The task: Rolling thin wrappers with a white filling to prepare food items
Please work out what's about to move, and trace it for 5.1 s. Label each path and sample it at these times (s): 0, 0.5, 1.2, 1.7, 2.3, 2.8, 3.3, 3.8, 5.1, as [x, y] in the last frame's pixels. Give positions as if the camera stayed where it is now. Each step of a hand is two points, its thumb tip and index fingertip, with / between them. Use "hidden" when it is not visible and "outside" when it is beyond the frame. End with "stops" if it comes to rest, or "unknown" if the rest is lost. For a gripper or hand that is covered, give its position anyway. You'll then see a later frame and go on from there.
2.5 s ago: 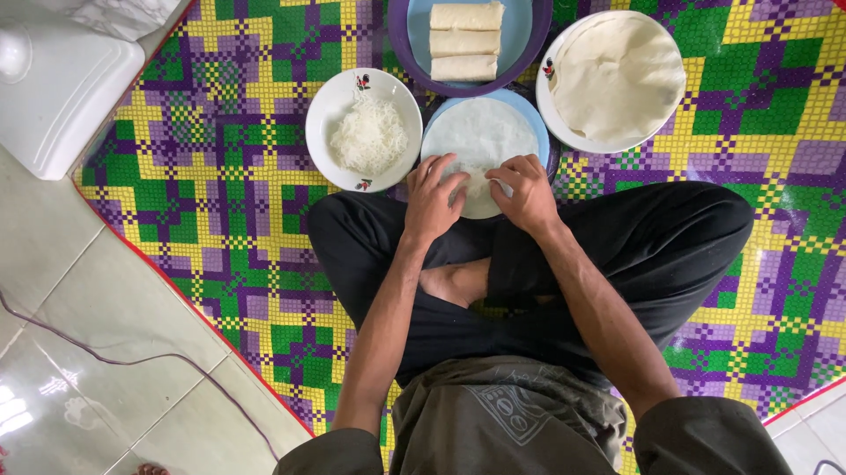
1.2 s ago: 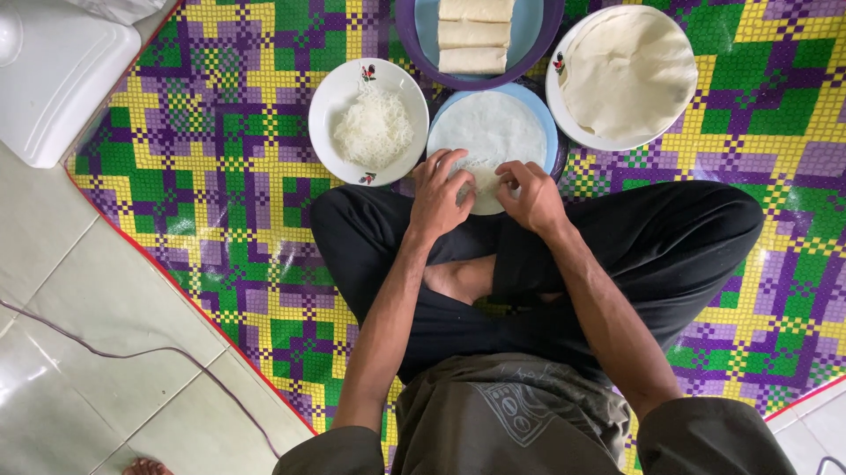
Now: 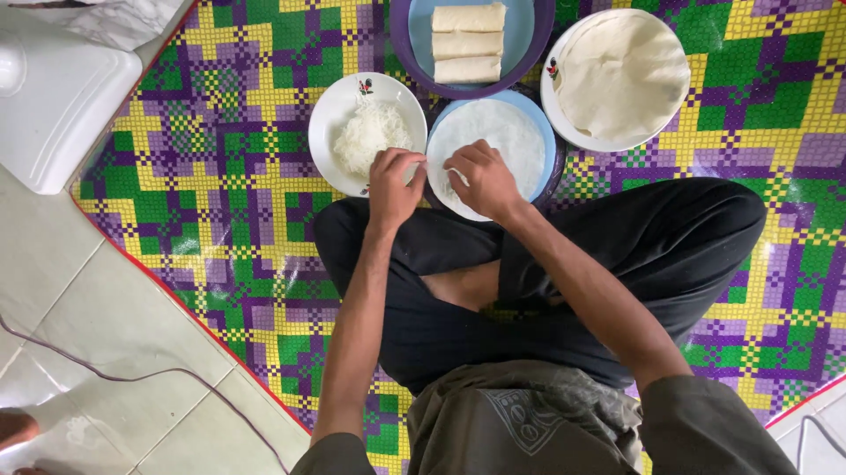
pinch of white shreds: hidden hidden [388, 147] [391, 153] [476, 166] [494, 171] [493, 180] hidden hidden
left hand: [422, 165]/[425, 160] [385, 155]/[384, 147] [389, 147]/[386, 142] [388, 150]/[386, 144] [383, 145]/[380, 139] [489, 180]/[494, 167] [487, 186]/[487, 180] [489, 204]/[487, 150] [481, 191]/[477, 175]
right hand: [450, 173]/[446, 168] [402, 163]/[400, 162] [392, 145]/[382, 140] [392, 151]/[386, 147] [473, 155]/[466, 153] [505, 171]/[495, 165] [509, 176]/[496, 172] [491, 192]/[489, 158] [494, 193]/[487, 155]

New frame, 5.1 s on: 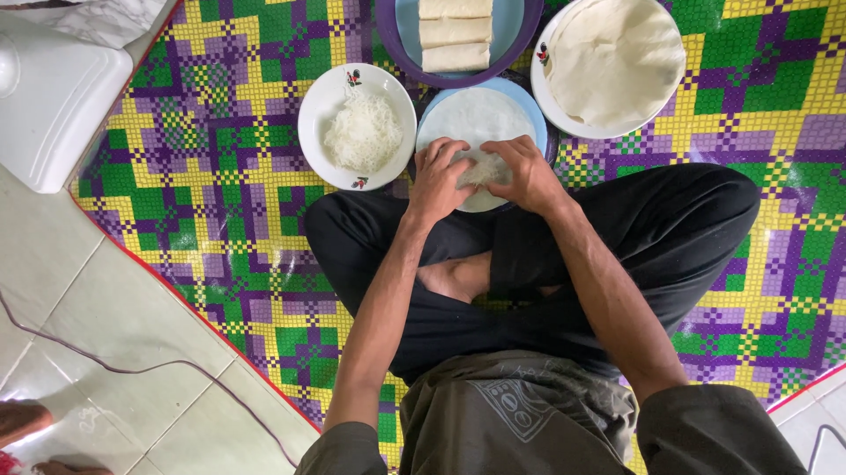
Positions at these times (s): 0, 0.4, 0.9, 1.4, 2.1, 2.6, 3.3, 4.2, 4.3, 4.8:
small mound of shredded white filling: [484, 169] [474, 175] [472, 175] [472, 176] [472, 176] [475, 180] [476, 179] [430, 180] stops
left hand: [476, 183]/[471, 167] [467, 196]/[461, 160] [465, 191]/[460, 167] [437, 185]/[440, 168] [453, 170]/[456, 172] [472, 199]/[475, 156] [475, 187]/[478, 157] [404, 151]/[386, 158] [385, 141]/[371, 154] [364, 147]/[366, 126]
right hand: [489, 185]/[481, 146] [488, 192]/[475, 153] [487, 190]/[472, 152] [478, 184]/[474, 153] [481, 184]/[475, 157] [487, 175]/[477, 166] [495, 180]/[480, 153] [437, 157]/[432, 153] [414, 157]/[411, 153] [379, 145]/[372, 144]

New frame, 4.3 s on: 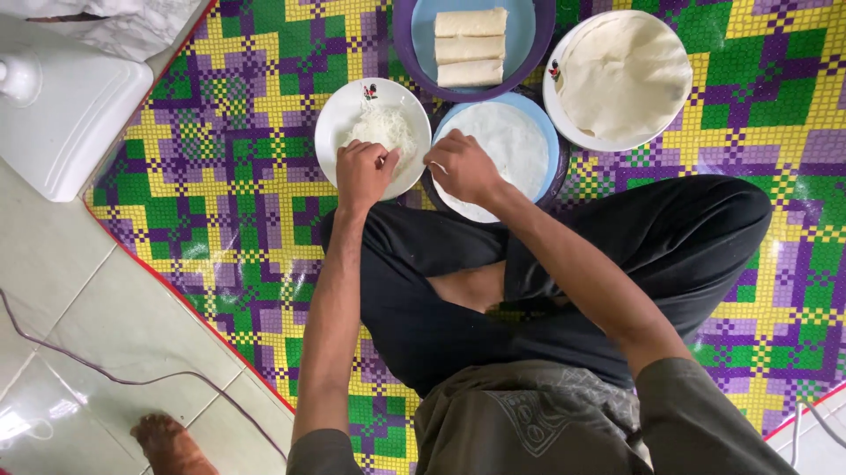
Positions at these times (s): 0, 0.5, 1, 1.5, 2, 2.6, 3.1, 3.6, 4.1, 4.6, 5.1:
pinch of white shreds: hidden hidden hidden hidden hidden [377, 141] [384, 146] [451, 153] [482, 167] hidden hidden
left hand: [402, 151]/[388, 164] [382, 157]/[384, 137] [381, 152]/[380, 135] [363, 140]/[362, 133] [373, 155]/[372, 154] [377, 140]/[375, 141] [371, 140]/[370, 138] [431, 156]/[431, 148] [465, 169]/[480, 165] [461, 159]/[464, 153] [463, 147]/[465, 143]
right hand: [430, 167]/[428, 162] [394, 156]/[387, 155] [379, 153]/[375, 151] [387, 137]/[385, 131] [388, 131]/[379, 126] [382, 141]/[375, 139] [385, 149]/[382, 144] [457, 150]/[450, 155] [496, 165]/[486, 171] [497, 170]/[489, 171] [479, 161]/[477, 156]

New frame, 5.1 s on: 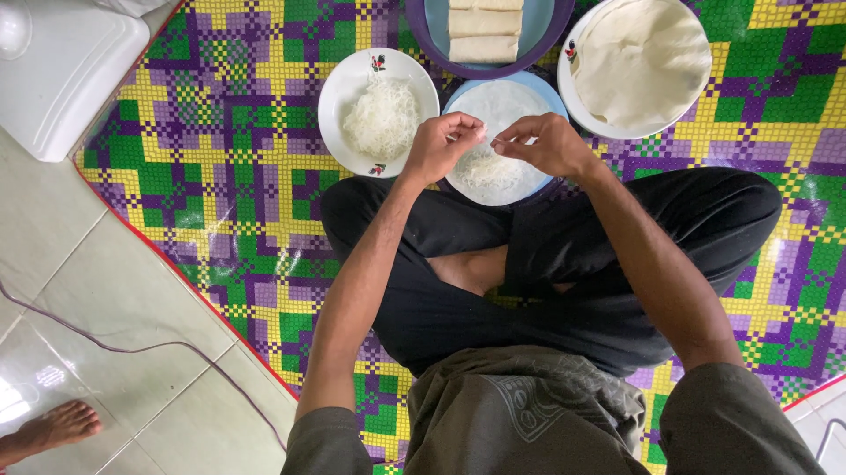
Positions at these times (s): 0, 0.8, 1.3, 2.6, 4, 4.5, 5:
pinch of white shreds: hidden hidden hidden hidden hidden [394, 112] [398, 92]
left hand: [484, 132]/[485, 128] [487, 157]/[493, 150] [511, 154]/[508, 152] [486, 168]/[489, 164] [398, 140]/[396, 118] [391, 111]/[389, 105] [391, 90]/[396, 84]
right hand: [499, 148]/[497, 142] [524, 137]/[518, 131] [508, 158]/[496, 125] [512, 153]/[505, 150] [410, 122]/[404, 125] [399, 113]/[396, 114] [398, 82]/[395, 77]

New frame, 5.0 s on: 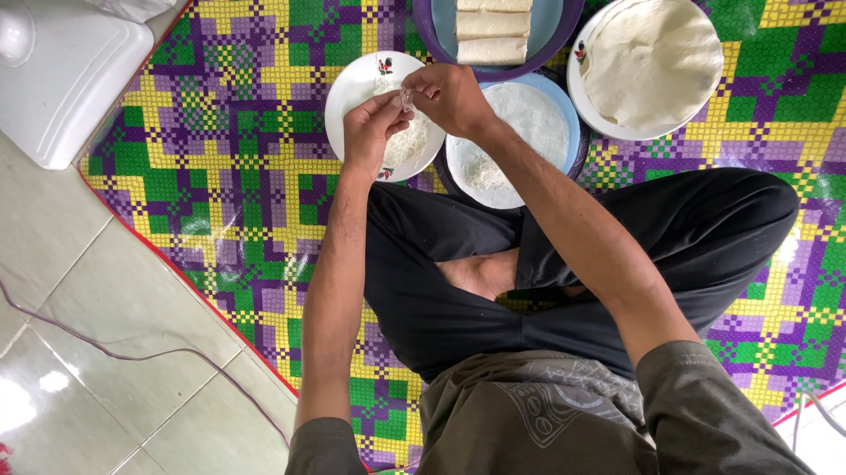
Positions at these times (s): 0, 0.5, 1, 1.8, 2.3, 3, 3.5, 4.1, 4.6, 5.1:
pinch of white shreds: [407, 102] [428, 91] [471, 104] [517, 147] [540, 166] [546, 156] hidden hidden hidden hidden
left hand: [400, 100]/[405, 93] [424, 97]/[424, 83] [472, 110]/[471, 98] [508, 149]/[514, 142] [510, 166]/[515, 165] [512, 173]/[518, 160] [509, 170]/[513, 165] [512, 179]/[505, 174] [510, 173]/[519, 168] [458, 140]/[458, 139]
right hand: [407, 92]/[404, 87] [439, 73]/[418, 111] [478, 89]/[463, 105] [516, 153]/[513, 151] [546, 167]/[542, 168] [554, 163]/[546, 155] [528, 169]/[519, 159] [526, 175]/[530, 166] [536, 166]/[526, 160] [511, 159]/[512, 158]

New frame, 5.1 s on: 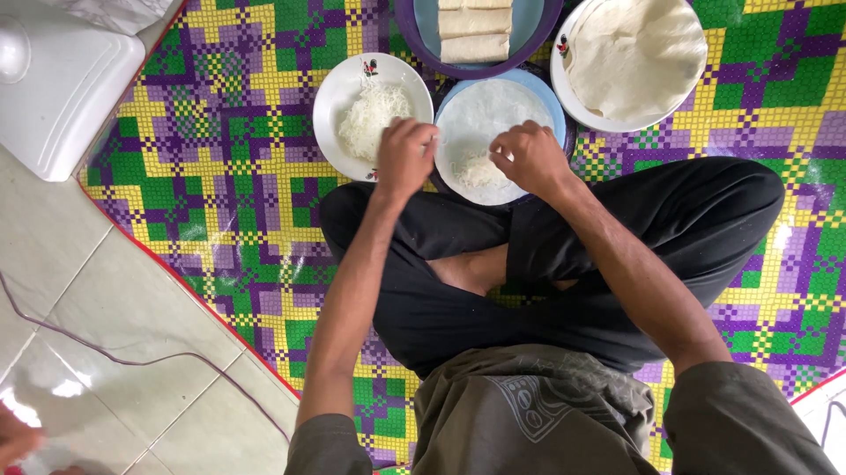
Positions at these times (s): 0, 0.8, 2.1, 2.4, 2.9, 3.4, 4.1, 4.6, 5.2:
pinch of white shreds: hidden hidden [379, 108] [402, 106] [498, 146] [513, 150] [506, 149] hidden hidden
left hand: [441, 137]/[440, 136] [382, 127]/[379, 127] [374, 105]/[372, 98] [368, 106]/[365, 98] [483, 163]/[488, 146] [505, 174]/[510, 153] [486, 163]/[501, 150] [492, 165]/[505, 139] [475, 166]/[485, 152]
right hand: [495, 153]/[496, 152] [403, 139]/[395, 139] [382, 109]/[382, 111] [404, 110]/[400, 113] [509, 145]/[499, 144] [527, 164]/[512, 138] [527, 153]/[510, 140] [505, 163]/[499, 155] [502, 153]/[501, 148]

